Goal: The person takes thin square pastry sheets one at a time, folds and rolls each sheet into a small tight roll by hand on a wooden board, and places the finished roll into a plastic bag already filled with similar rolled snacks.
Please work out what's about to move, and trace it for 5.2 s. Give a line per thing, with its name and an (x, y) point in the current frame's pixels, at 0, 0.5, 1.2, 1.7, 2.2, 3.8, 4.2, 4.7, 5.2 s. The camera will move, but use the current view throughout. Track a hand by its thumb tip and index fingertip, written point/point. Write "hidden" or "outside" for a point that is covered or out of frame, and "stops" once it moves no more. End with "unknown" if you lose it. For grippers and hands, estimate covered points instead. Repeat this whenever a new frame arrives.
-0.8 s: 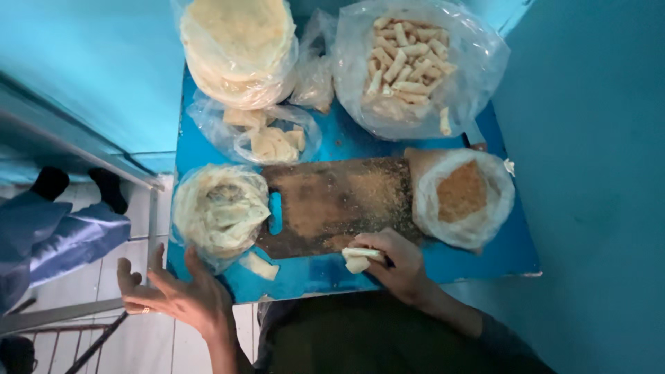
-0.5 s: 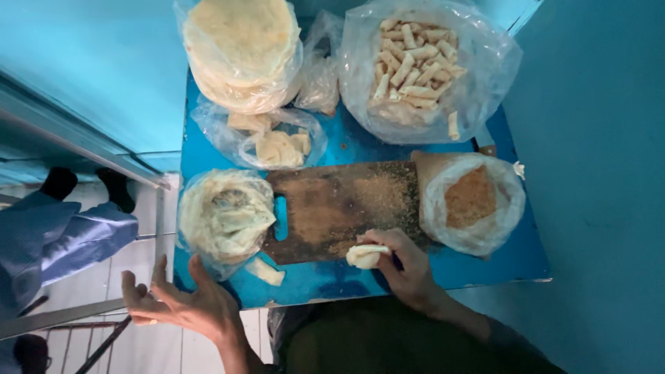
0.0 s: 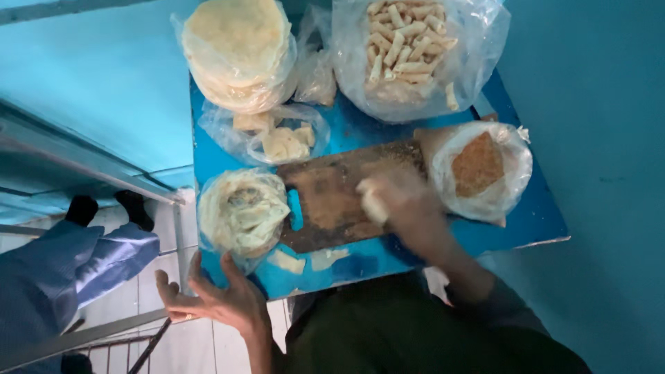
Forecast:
folded stack of pastry sheets: (372, 202) (372, 181) (366, 190) (376, 215) (376, 221) (283, 240) (383, 257) (336, 247) (338, 218)
curved pastry scrap: (287, 262) (287, 262) (278, 260) (292, 174) hidden hidden hidden hidden hidden
left hand: (223, 252)/(198, 257) (318, 267)/(298, 251) (283, 271)/(272, 260) (273, 187)/(276, 174) (322, 8)/(327, 0) unknown
right hand: (377, 205)/(367, 189) (377, 192)/(377, 178) (373, 187)/(366, 170) (386, 213)/(386, 201) (385, 223)/(383, 207) (308, 250)/(302, 236) (380, 260)/(378, 246) (355, 244)/(351, 241) (346, 250)/(347, 227)

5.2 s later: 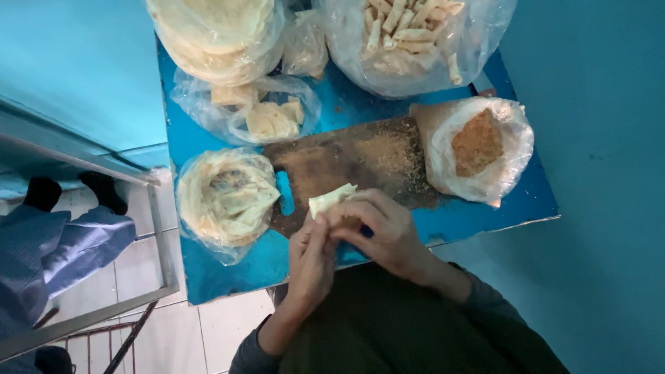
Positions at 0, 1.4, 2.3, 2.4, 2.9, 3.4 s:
folded stack of pastry sheets: (330, 201) (277, 234) (315, 223) (315, 223) (311, 228) (293, 258)
small torn pastry piece: hidden hidden (341, 218) (340, 217) (342, 209) (321, 189)
left hand: (320, 218)/(339, 216) (267, 243)/(268, 227) (297, 235)/(312, 223) (300, 238)/(310, 222) (298, 239)/(306, 224) (293, 257)/(261, 227)
right hand: (340, 235)/(342, 211) (349, 199)/(333, 181) (348, 211)/(347, 204) (350, 208)/(348, 200) (349, 209)/(344, 183) (342, 202)/(329, 191)

